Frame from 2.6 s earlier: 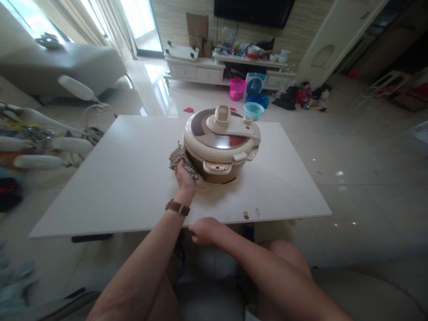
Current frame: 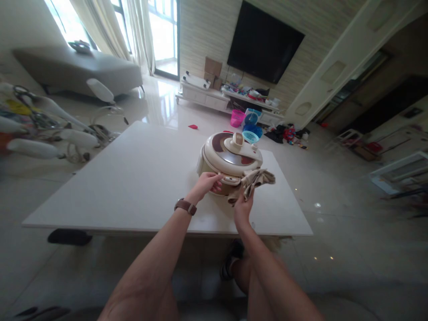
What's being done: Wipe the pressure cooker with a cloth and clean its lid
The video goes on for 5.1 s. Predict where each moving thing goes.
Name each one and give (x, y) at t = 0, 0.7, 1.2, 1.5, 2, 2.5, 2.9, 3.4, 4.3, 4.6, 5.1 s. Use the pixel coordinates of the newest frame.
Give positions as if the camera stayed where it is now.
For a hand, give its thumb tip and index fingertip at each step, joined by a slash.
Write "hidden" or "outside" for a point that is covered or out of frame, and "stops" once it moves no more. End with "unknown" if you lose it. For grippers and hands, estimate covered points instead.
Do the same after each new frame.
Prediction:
beige patterned cloth: (254, 182) (246, 189) (248, 188) (249, 187) (239, 190) (247, 188) (238, 195) (250, 186) (254, 185) (252, 185) (246, 186)
gold and cream pressure cooker body: (226, 172) (226, 172) (226, 172) (226, 172) (226, 172) (226, 172) (226, 172) (226, 172) (229, 174) (225, 178) (213, 177)
round pressure cooker lid: (232, 152) (232, 152) (232, 152) (232, 152) (232, 152) (232, 152) (232, 152) (232, 152) (233, 152) (227, 152) (213, 151)
left hand: (226, 175)/(221, 182) (225, 176)/(219, 182) (222, 176)/(218, 182) (221, 177)/(216, 183) (222, 176)/(215, 182) (225, 176)/(217, 184) (225, 176)/(217, 183) (238, 183)/(233, 188) (243, 184)/(238, 187) (222, 183)/(219, 185) (202, 175)/(206, 181)

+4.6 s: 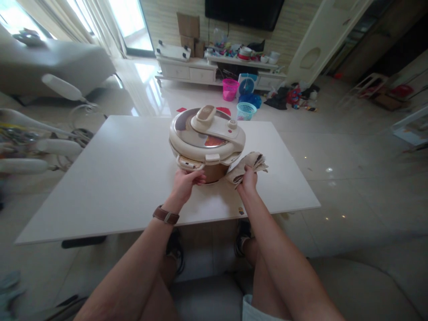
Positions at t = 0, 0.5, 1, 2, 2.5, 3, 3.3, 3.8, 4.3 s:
beige patterned cloth: (246, 166) (240, 168) (238, 168) (239, 165) (238, 163) (242, 162) (241, 165) (244, 153) (236, 166)
gold and cream pressure cooker body: (208, 165) (195, 166) (193, 165) (193, 181) (196, 179) (205, 170) (207, 168) stops
round pressure cooker lid: (207, 133) (191, 134) (191, 135) (189, 151) (193, 147) (205, 137) (208, 133) stops
left hand: (204, 172)/(203, 173) (180, 167)/(187, 172) (206, 166)/(212, 172) (179, 191)/(162, 167) (183, 184)/(170, 162) (195, 171)/(179, 146) (201, 167)/(179, 144) stops
right hand: (244, 166)/(246, 162) (240, 166)/(241, 163) (237, 167)/(238, 164) (236, 166)/(238, 162) (230, 166)/(232, 163) (235, 167)/(236, 162) (231, 169)/(233, 165) (233, 164)/(234, 159) (227, 169)/(230, 163)

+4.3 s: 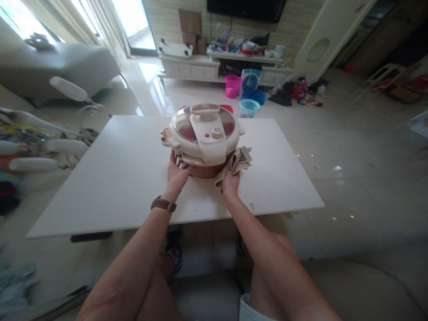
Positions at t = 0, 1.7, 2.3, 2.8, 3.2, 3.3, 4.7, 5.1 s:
beige patterned cloth: (235, 164) (120, 149) (173, 138) (165, 144) (182, 169) (203, 180) hidden (197, 204)
left hand: (198, 166)/(177, 143) (126, 152)/(119, 147) (191, 148)/(188, 133) (177, 155)/(170, 144) (194, 171)/(191, 166) (214, 179)/(215, 176) unknown
right hand: (226, 168)/(230, 162) (206, 181)/(207, 178) (204, 186)/(204, 184) (213, 182)/(212, 181) (239, 167)/(238, 165) (246, 165)/(246, 162) (196, 159)/(191, 166) (225, 156)/(221, 164)

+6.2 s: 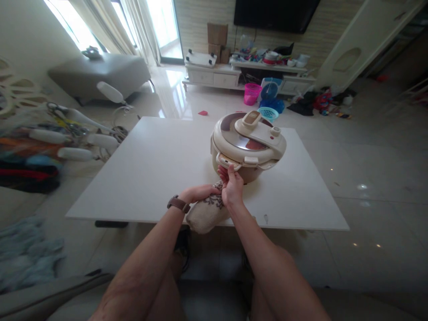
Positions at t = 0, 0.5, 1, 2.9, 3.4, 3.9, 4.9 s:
beige patterned cloth: (207, 210) (212, 208) (211, 208) (226, 222) (218, 225) (218, 224) (219, 221)
gold and cream pressure cooker body: (241, 166) (254, 166) (259, 170) (211, 143) stops
round pressure cooker lid: (249, 137) (264, 142) (271, 144) (220, 135) (219, 135) (221, 134) (219, 130)
left hand: (225, 195)/(222, 199) (224, 194)/(222, 199) (222, 193)/(221, 199) (239, 210)/(235, 216) (234, 213)/(228, 219) unknown
right hand: (231, 162)/(224, 167) (291, 170)/(283, 177) (292, 166)/(291, 172) (228, 118)/(231, 114) (208, 119)/(218, 119) (208, 116)/(218, 116) (207, 106)/(221, 107)

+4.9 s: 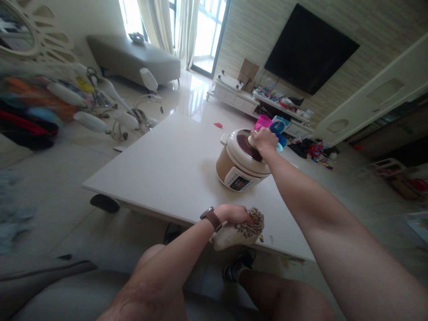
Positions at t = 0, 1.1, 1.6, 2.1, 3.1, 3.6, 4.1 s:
beige patterned cloth: (239, 229) hidden (243, 209) (254, 205) (229, 178) (217, 183) (231, 177)
round pressure cooker lid: (251, 150) (281, 132) (289, 175) (298, 223) (265, 210) (250, 204) hidden
right hand: (252, 129)/(259, 133) (295, 112)/(297, 114) unknown

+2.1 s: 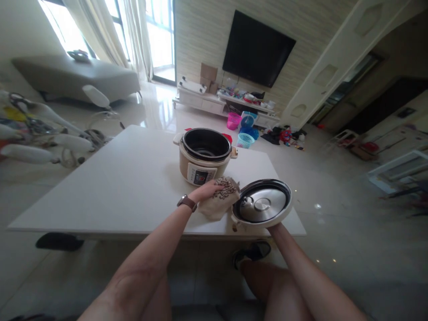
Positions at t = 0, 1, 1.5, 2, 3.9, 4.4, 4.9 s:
beige patterned cloth: (220, 198) (190, 178) (168, 186) (183, 177) (201, 168) (215, 188) (219, 196)
round pressure cooker lid: (263, 204) (232, 200) (218, 198) hidden (218, 196) stops
left hand: (225, 187)/(225, 186) (184, 169)/(186, 168) (161, 175)/(165, 172) (175, 171)/(175, 168) (203, 176)/(204, 170) (216, 200)/(224, 189) (222, 206)/(229, 203)

